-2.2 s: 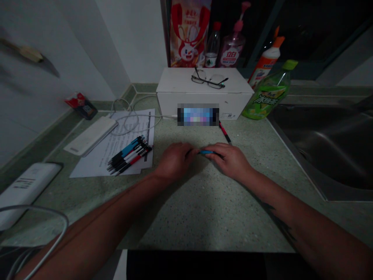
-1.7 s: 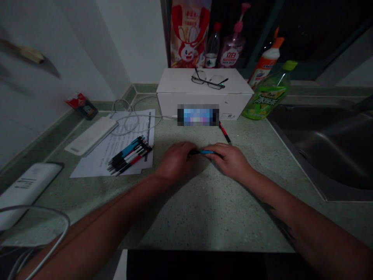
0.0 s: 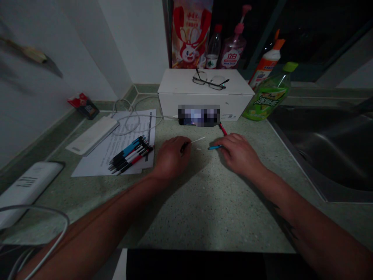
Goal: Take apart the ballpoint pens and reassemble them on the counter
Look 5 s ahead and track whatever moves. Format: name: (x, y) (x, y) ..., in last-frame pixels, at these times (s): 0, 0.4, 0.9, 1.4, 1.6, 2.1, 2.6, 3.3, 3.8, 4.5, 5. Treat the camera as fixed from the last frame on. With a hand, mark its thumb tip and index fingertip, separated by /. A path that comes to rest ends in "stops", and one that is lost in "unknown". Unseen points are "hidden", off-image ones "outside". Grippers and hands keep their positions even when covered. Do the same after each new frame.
blue pen barrel: (216, 147) (209, 148) stops
black pen grip section: (184, 147) (187, 149) (189, 151) (188, 150) (188, 150) (187, 149) (202, 160) (202, 151) (205, 153) (204, 152) (211, 152)
thin white ink refill: (197, 141) (201, 143) (203, 148) (206, 146) (207, 146) (205, 155) (204, 156) stops
left hand: (189, 145)/(190, 147) (191, 147)/(193, 148) (193, 151)/(196, 145) (192, 150)/(193, 144) (192, 150)/(193, 151) (191, 147)/(191, 140) (207, 167)/(207, 147) (197, 151)/(200, 149) (196, 150)/(198, 150) (196, 152)/(199, 152) (198, 152)/(199, 153)
right hand: (219, 148)/(211, 147) (211, 149)/(205, 145) (213, 148)/(207, 148) (216, 148)/(209, 147) (219, 146)/(211, 146) (214, 152)/(208, 152) (202, 165)/(199, 162) (213, 150)/(212, 158) (209, 152)/(208, 150) (208, 153)/(202, 153) (206, 154)/(206, 152)

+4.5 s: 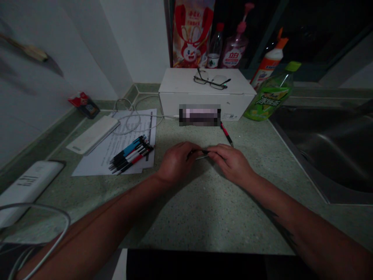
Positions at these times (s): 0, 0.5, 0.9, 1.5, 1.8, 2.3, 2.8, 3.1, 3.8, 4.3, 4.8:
black pen grip section: (205, 152) (212, 153) (212, 153) (211, 154) (213, 153) (210, 163) (211, 163) (212, 157) (213, 155) stops
left hand: (197, 152)/(200, 152) (199, 152)/(200, 153) (200, 154)/(201, 153) (200, 155)/(201, 154) (198, 154)/(200, 154) (190, 153)/(193, 152) (187, 153)/(189, 154) (195, 152)/(197, 154) (200, 156)/(202, 155) stops
right hand: (209, 154)/(203, 154) (207, 154)/(207, 152) (207, 155)/(203, 153) (206, 157)/(202, 155) (208, 155)/(205, 154) (204, 165)/(202, 163) (204, 165)/(202, 163) (206, 160)/(204, 159) (207, 156)/(204, 156) stops

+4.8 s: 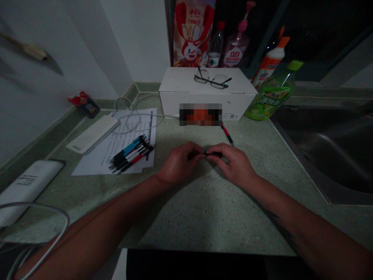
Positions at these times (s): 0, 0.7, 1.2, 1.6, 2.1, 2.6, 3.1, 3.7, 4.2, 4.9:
black pen grip section: (214, 154) (213, 153) (213, 154) (213, 155) (212, 155) (213, 154) (213, 155) (214, 154) (214, 154) (211, 161)
left hand: (202, 156)/(203, 156) (201, 156)/(202, 154) (203, 155)/(203, 155) (202, 156)/(204, 154) (202, 156)/(204, 154) (203, 156)/(204, 153) (202, 156)/(203, 154) (203, 156)/(204, 155) (202, 156)/(204, 155) (190, 144)/(192, 145)
right hand: (209, 156)/(205, 155) (207, 159)/(206, 152) (208, 158)/(206, 150) (207, 158)/(204, 151) (208, 157)/(206, 151) (208, 158)/(206, 151) (208, 158)/(206, 152) (209, 156)/(206, 155) (209, 156)/(205, 156) (205, 164)/(204, 162)

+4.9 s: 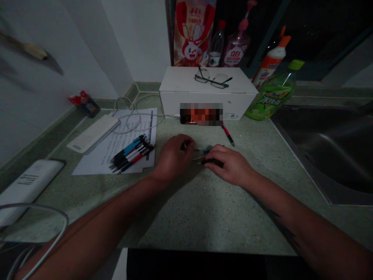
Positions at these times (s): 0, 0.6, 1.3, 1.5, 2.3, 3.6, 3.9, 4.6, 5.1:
blue pen barrel: (208, 150) (208, 150) (208, 150) (208, 150) (210, 151) (213, 146) (213, 147) (223, 140) (222, 141)
black pen grip section: (212, 161) (207, 172) stops
thin white ink refill: (200, 159) (200, 159) (203, 156) (203, 156) (206, 158) (207, 157) (202, 150) (205, 141) (204, 140)
left hand: (191, 144)/(192, 145) (192, 151)/(193, 152) (188, 153)/(189, 159) (189, 154)/(189, 159) (197, 151)/(199, 152) (199, 159)/(197, 160) (197, 156)/(196, 156) (188, 142)/(190, 146) (186, 141)/(188, 144)
right hand: (205, 164)/(204, 161) (211, 152)/(208, 151) (216, 156)/(215, 159) (215, 156)/(215, 160) (211, 152)/(207, 150) (213, 149)/(205, 144) (213, 149)/(204, 142) (224, 142)/(215, 138) (223, 143)/(214, 139)

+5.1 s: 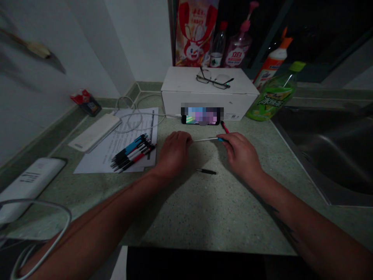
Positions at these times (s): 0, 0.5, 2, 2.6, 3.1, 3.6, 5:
blue pen barrel: (223, 141) (213, 149) (217, 143) (214, 149) (212, 153) stops
black pen grip section: (208, 171) (208, 171) (197, 143) (201, 151) (197, 152) (199, 155) (198, 155)
thin white ink refill: (205, 140) (204, 148) (208, 143) hidden hidden hidden hidden
left hand: (187, 141)/(189, 144) (194, 146)/(195, 150) (193, 144)/(199, 143) (201, 152)/(205, 150) (199, 151)/(203, 151) (203, 155)/(206, 155) (201, 156)/(203, 155)
right hand: (224, 143)/(215, 139) (217, 151)/(204, 147) (224, 148)/(211, 144) (213, 151)/(207, 148) (211, 154)/(205, 153) stops

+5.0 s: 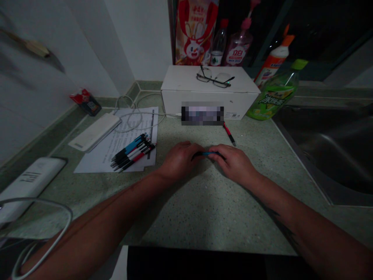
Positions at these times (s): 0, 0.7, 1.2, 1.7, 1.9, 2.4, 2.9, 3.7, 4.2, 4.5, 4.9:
black pen grip section: (198, 155) (198, 155) (198, 154) (199, 155) (198, 153) (197, 153) (199, 155) (197, 154) (192, 150) (195, 150) (195, 151)

